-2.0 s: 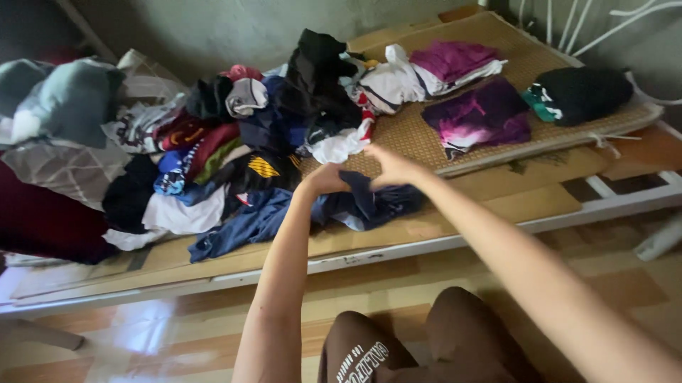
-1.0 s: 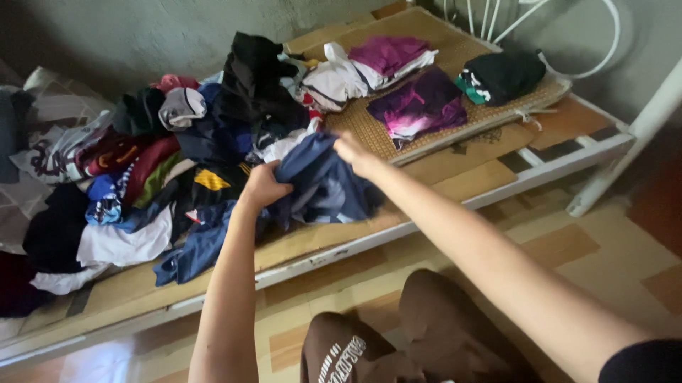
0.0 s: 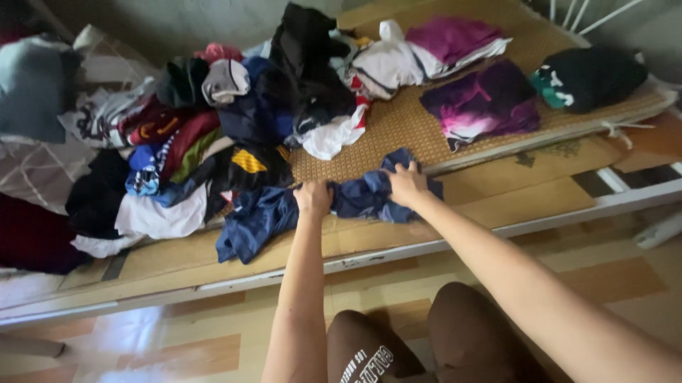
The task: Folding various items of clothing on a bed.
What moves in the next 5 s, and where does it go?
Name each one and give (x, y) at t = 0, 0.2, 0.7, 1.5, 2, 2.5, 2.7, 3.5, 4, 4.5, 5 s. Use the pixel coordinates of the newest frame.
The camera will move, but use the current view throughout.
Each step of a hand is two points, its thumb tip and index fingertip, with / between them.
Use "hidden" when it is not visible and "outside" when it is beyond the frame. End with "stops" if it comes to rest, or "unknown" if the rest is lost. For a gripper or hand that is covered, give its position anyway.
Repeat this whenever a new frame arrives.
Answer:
navy blue sports jersey: (336, 202) (334, 200) (340, 219) (397, 224) (386, 216) (389, 206) (375, 188) (374, 174) (384, 164) (364, 179) (363, 106)
left hand: (332, 189)/(325, 184) (325, 187)/(319, 183) (333, 212)/(326, 215) (289, 202)/(287, 184) (271, 205)/(267, 213) (271, 164)/(278, 173) (306, 178)/(291, 163) (396, 199)/(389, 195) (293, 183)/(293, 174) (266, 213)/(261, 221) (257, 121)/(242, 93)
right hand: (388, 198)/(379, 169) (393, 187)/(381, 171) (407, 203)/(396, 195) (486, 116)/(483, 100) (475, 141)/(472, 147) (474, 117)/(473, 106) (441, 143)/(447, 108) (419, 194)/(420, 188) (475, 152)/(457, 143) (457, 157)/(450, 169) (493, 39)/(484, 40)

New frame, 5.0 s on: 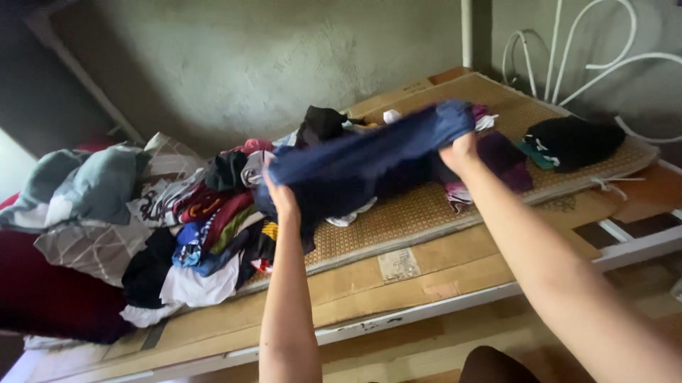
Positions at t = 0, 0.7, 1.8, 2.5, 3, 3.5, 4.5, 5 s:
navy blue sports jersey: (362, 165) (384, 217) (390, 225) (392, 213) (383, 217) (382, 224) (377, 232) (378, 228)
left hand: (282, 180)/(272, 160) (287, 267)/(279, 253) (288, 261)/(287, 262) (295, 270)/(265, 268) (291, 271)/(276, 273) (275, 275)/(268, 284) (274, 275)/(270, 272) (275, 284)/(259, 286)
right hand: (455, 111)/(449, 112) (478, 211)/(468, 200) (472, 211)/(472, 207) (402, 245)/(404, 220) (416, 254)/(409, 242) (450, 246)/(447, 249) (455, 208)/(457, 203) (412, 258)/(411, 245)

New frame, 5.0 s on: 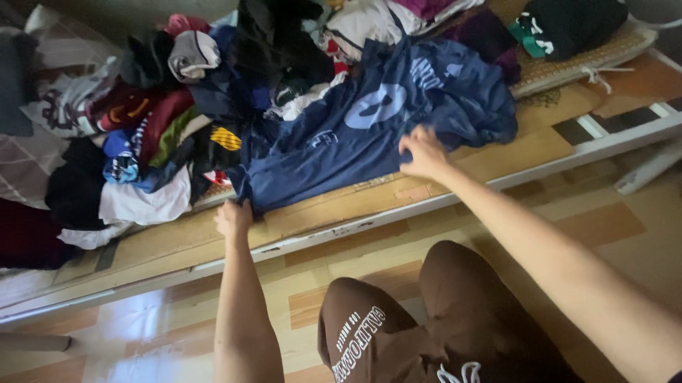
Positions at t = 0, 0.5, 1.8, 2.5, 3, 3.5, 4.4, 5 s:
navy blue sports jersey: (364, 130) (371, 137) (360, 138) (367, 142) (369, 147) (369, 141) (392, 135) (388, 131)
left hand: (250, 199)/(233, 203) (241, 208)/(226, 205) (440, 122)/(413, 99) (448, 127)/(454, 107) (447, 120)/(434, 116) (429, 109)/(431, 80) (338, 165)/(331, 157) (305, 147)/(301, 145)
right hand: (405, 162)/(404, 147) (428, 166)/(420, 164) (467, 89)/(453, 80) (472, 109)/(459, 77) (492, 132)/(504, 120) (507, 115)/(512, 108) (459, 119)/(448, 99) (433, 97)/(422, 91)

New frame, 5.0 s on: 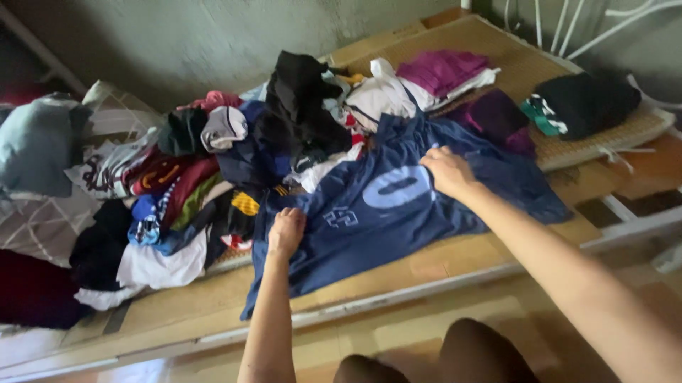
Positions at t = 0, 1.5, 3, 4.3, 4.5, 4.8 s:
navy blue sports jersey: (389, 204) (386, 204) (423, 205) (423, 203) (417, 198) (405, 205)
left hand: (304, 217)/(300, 216) (282, 195)/(287, 186) (254, 236)/(253, 235) (275, 243)/(268, 248) (252, 230)/(241, 232) (227, 241)/(213, 247)
right hand: (434, 171)/(423, 165) (428, 115)/(435, 108) (371, 240)/(363, 212) (372, 237)/(362, 217) (362, 228)/(356, 215) (331, 238)/(325, 218)

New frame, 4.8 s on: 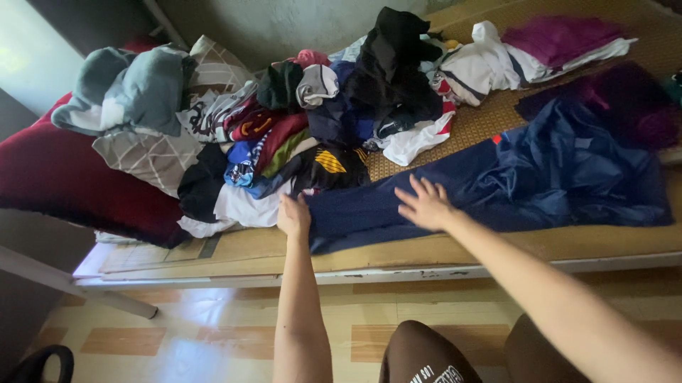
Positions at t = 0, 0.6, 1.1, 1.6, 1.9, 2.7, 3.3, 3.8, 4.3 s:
navy blue sports jersey: (485, 186) (473, 193) (456, 199) (463, 207) (463, 207) (449, 209) (464, 205) (456, 210) (451, 213)
left hand: (301, 194)/(287, 198) (396, 197)/(388, 178) (516, 217)/(524, 179) (544, 183)/(537, 179) (539, 187)/(528, 183) (524, 183)/(511, 183) (523, 220)/(538, 205) (509, 180)/(511, 172) (500, 180)/(502, 187)
right hand: (401, 206)/(398, 186) (443, 203)/(427, 189) (531, 181)/(554, 187) (572, 171)/(562, 177) (623, 163)/(620, 163) (609, 148)/(608, 148) (626, 215)/(591, 202) (604, 219)/(594, 195) (592, 161)/(592, 165)

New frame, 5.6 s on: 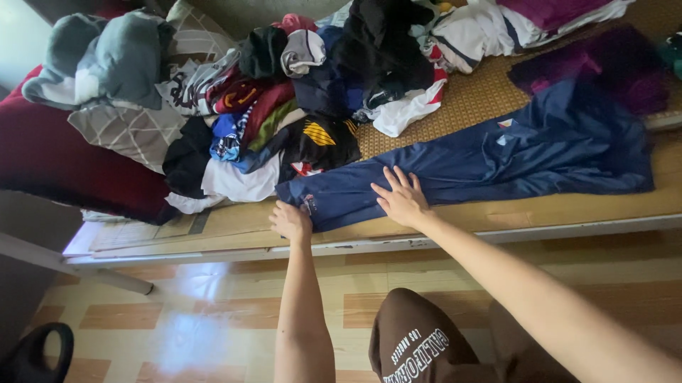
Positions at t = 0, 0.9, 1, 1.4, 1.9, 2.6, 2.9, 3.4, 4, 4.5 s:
navy blue sports jersey: (480, 165) (473, 164) (475, 167) (482, 158) (520, 154) (482, 176) (478, 170) (466, 173) (441, 180) (407, 185)
left hand: (301, 205)/(282, 203) (302, 179)/(303, 185) (304, 188)/(300, 191) (318, 199)/(293, 206) (365, 155)/(349, 153) (518, 187)/(489, 156) (546, 196)/(507, 153) (545, 194)/(513, 153) (460, 164)/(468, 164) (411, 181)/(412, 184)
right hand: (379, 201)/(372, 186) (367, 195)/(367, 178) (361, 195)/(359, 179) (357, 205)/(354, 186) (401, 169)/(395, 160) (542, 174)/(550, 157) (564, 183)/(617, 148) (555, 171)/(567, 161) (500, 158)/(510, 140) (421, 189)/(414, 191)

